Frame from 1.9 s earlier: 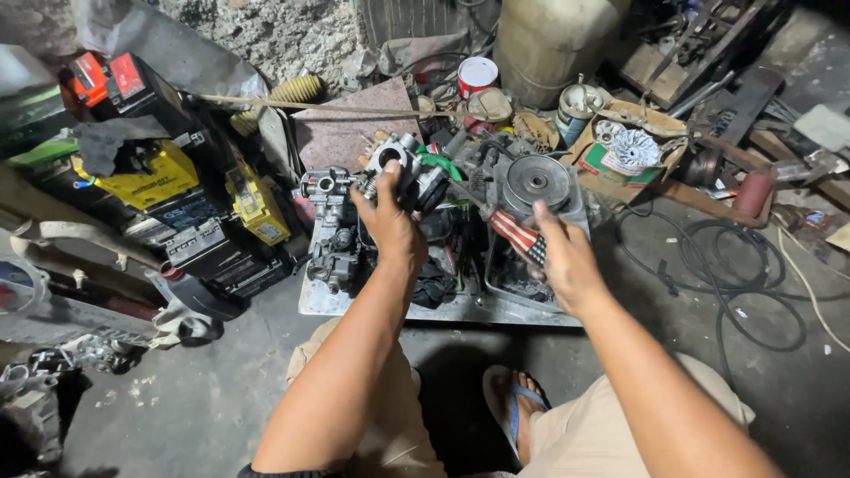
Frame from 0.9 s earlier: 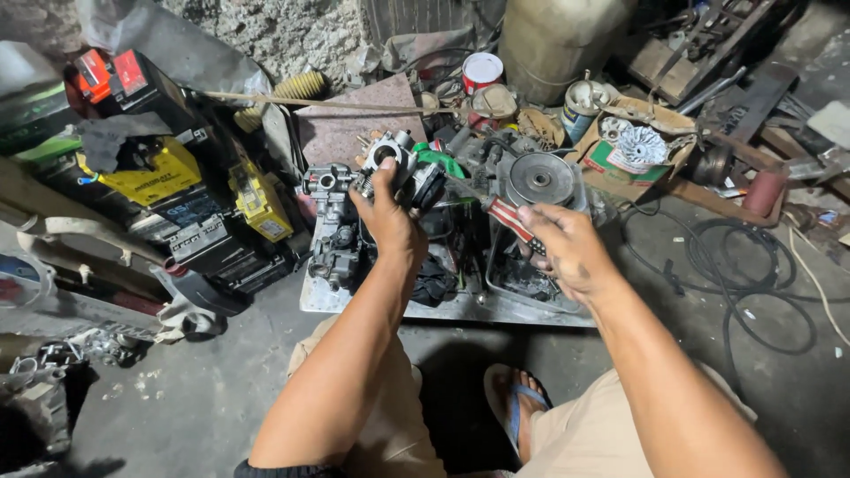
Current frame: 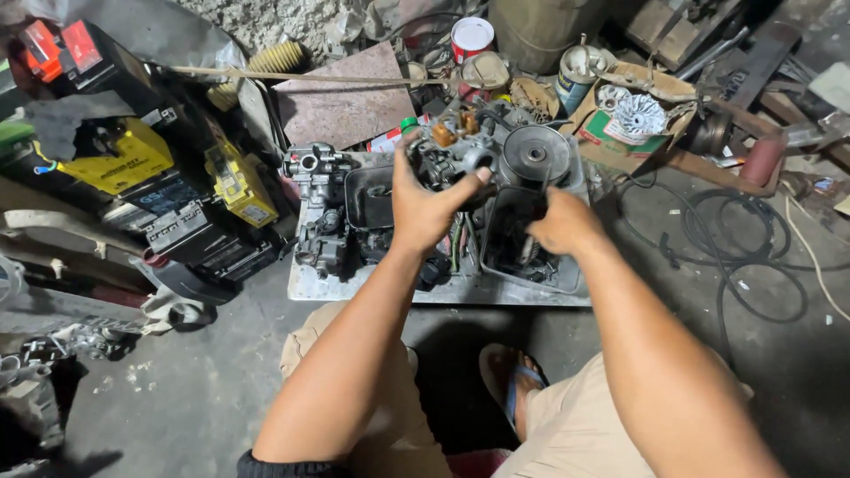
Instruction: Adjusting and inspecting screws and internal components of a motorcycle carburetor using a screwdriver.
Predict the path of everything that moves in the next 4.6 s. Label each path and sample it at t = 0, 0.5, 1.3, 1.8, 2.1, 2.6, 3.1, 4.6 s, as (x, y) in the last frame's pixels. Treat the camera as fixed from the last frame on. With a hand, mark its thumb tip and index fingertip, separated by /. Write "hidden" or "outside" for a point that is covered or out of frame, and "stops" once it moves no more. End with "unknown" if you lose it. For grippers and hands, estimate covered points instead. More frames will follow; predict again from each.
metal carburetor body: (452, 153) (468, 159) (475, 168) (472, 166) (473, 164) (483, 172) (490, 180) (490, 176)
silver carburetor float bowl cover: hidden hidden hidden hidden (551, 152) (541, 149) (521, 152) (504, 155)
left hand: (483, 173)/(418, 128) (497, 191)/(436, 126) (500, 206)/(452, 132) (490, 206)/(443, 131) (494, 204)/(445, 128) (497, 217)/(469, 137) (499, 225)/(481, 145) (501, 218)/(475, 139)
right hand: (531, 229)/(543, 197) (530, 233)/(550, 205) (512, 228)/(518, 206) (531, 209)/(543, 183) (553, 165)/(576, 118) (520, 183)/(537, 124) (510, 160)/(529, 134) (563, 123)/(526, 117)

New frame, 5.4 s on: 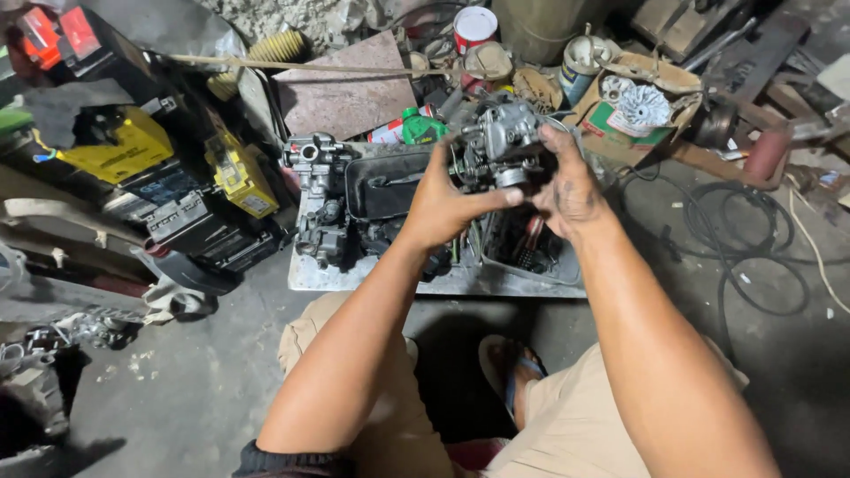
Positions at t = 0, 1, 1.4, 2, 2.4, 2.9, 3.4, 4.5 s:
metal carburetor body: (494, 154) (474, 161) (478, 163) (474, 159) stops
silver carburetor float bowl cover: (510, 131) (482, 146) (488, 148) (483, 144) stops
left hand: (517, 195)/(461, 131) (490, 150)/(445, 131) (494, 154)/(443, 141) (497, 150)/(457, 128) (488, 146)/(449, 128) (494, 146)/(452, 126) stops
right hand: (544, 128)/(515, 134) (552, 227)/(560, 223) (546, 237)/(558, 230) (549, 221)/(558, 214) (540, 208)/(536, 204) (547, 218)/(542, 207) (545, 236)/(558, 226) (557, 232)/(563, 225)

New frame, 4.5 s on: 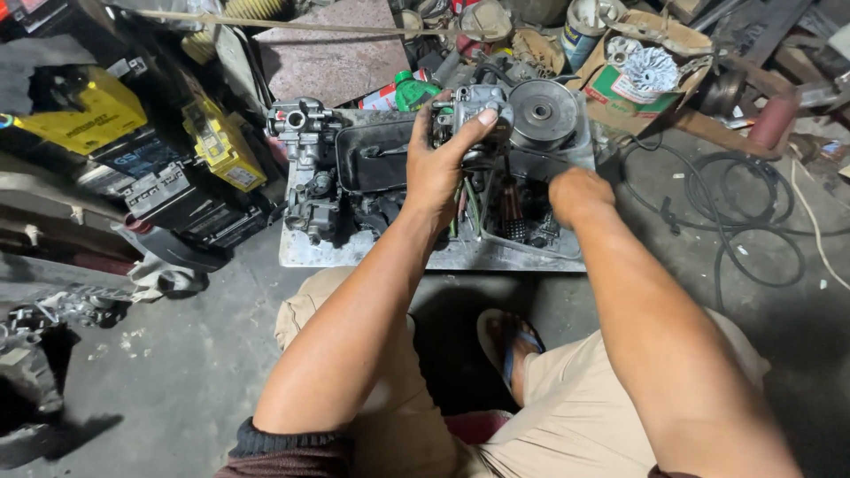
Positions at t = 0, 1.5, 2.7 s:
right hand: (558, 204)/(564, 197) (561, 237)/(552, 218) (561, 233)/(553, 225)

